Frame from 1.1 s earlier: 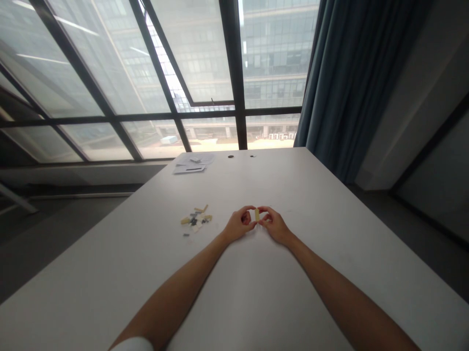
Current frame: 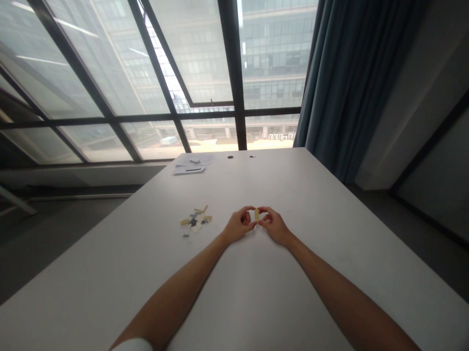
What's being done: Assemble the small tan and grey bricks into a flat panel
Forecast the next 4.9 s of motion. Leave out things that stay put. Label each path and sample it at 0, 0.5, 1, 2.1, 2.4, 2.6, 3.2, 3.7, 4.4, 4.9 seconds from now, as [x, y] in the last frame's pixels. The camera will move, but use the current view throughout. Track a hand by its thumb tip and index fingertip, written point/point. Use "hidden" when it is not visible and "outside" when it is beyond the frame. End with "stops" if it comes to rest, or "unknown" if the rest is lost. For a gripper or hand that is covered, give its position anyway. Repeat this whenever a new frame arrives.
right hand: [258, 222]/[257, 211] [259, 222]/[258, 210] [259, 222]/[257, 210] [262, 216]/[262, 217] [263, 216]/[263, 219] [264, 217]/[264, 220] [264, 213]/[264, 216] [265, 212]/[265, 218] [262, 219]/[259, 208] [261, 224]/[258, 209]

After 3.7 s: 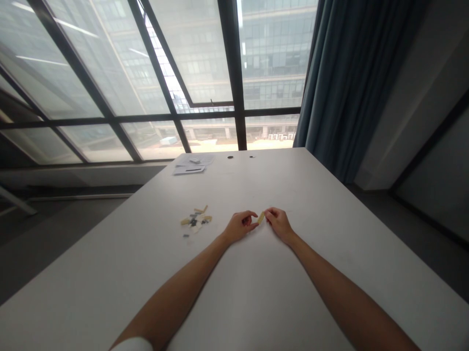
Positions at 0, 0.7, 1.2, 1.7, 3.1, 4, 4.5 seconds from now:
wide tan brick plate: [262, 217] [256, 213] [257, 215] [257, 215] [257, 215] [284, 182] [283, 196]
left hand: [258, 224]/[258, 217] [257, 222]/[253, 209] [257, 223]/[254, 210] [258, 224]/[255, 210] [258, 223]/[255, 210] [252, 214]/[253, 207] [251, 214]/[253, 208]
right hand: [265, 211]/[265, 218] [262, 218]/[259, 208] [261, 224]/[258, 209] [260, 224]/[258, 210] [259, 223]/[258, 210] [285, 187]/[285, 178] [287, 201]/[284, 193]

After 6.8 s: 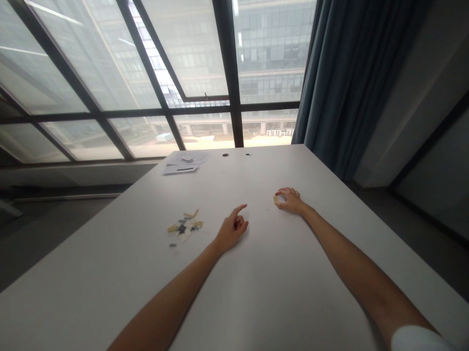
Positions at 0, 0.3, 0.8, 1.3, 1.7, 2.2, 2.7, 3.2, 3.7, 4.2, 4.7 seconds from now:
left hand: [247, 223]/[246, 206] [247, 223]/[246, 206] [248, 224]/[251, 213] [248, 225]/[252, 217] [248, 224]/[252, 217] [248, 225]/[252, 216] [248, 224]/[252, 216] [248, 224]/[252, 217] [243, 222]/[248, 221] [245, 224]/[250, 224] [247, 224]/[251, 225]
right hand: [278, 204]/[276, 196] [278, 204]/[275, 197] [277, 205]/[275, 197] [277, 205]/[275, 197] [276, 204]/[275, 197] [276, 204]/[275, 197] [276, 203]/[275, 195] [287, 179]/[285, 174] [257, 208]/[252, 207] [253, 221]/[251, 222] [253, 222]/[252, 223]

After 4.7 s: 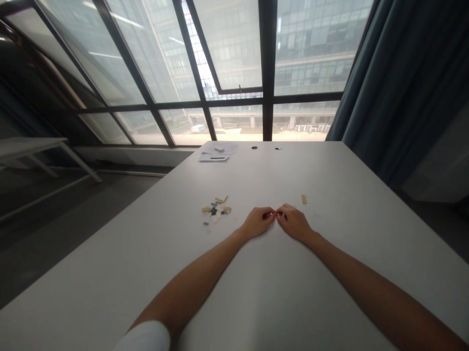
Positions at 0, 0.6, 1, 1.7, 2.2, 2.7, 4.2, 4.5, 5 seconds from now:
narrow tan brick strip: [225, 200] [225, 200] [225, 200] [227, 199] [228, 198] [234, 194] [277, 208] stops
left hand: [274, 216]/[276, 217] [249, 189]/[252, 187] [220, 191]/[220, 188] [227, 199]/[223, 199] [229, 199]/[224, 200] [234, 195]/[230, 196] [271, 205]/[271, 200] [273, 215]/[274, 202] [274, 219]/[276, 204]
right hand: [279, 215]/[277, 216] [279, 215]/[277, 217] [280, 215]/[277, 217] [279, 216]/[277, 217] [279, 215]/[277, 217] [279, 215]/[276, 217] [275, 214]/[278, 203] [275, 216]/[276, 205] [274, 217]/[274, 207]

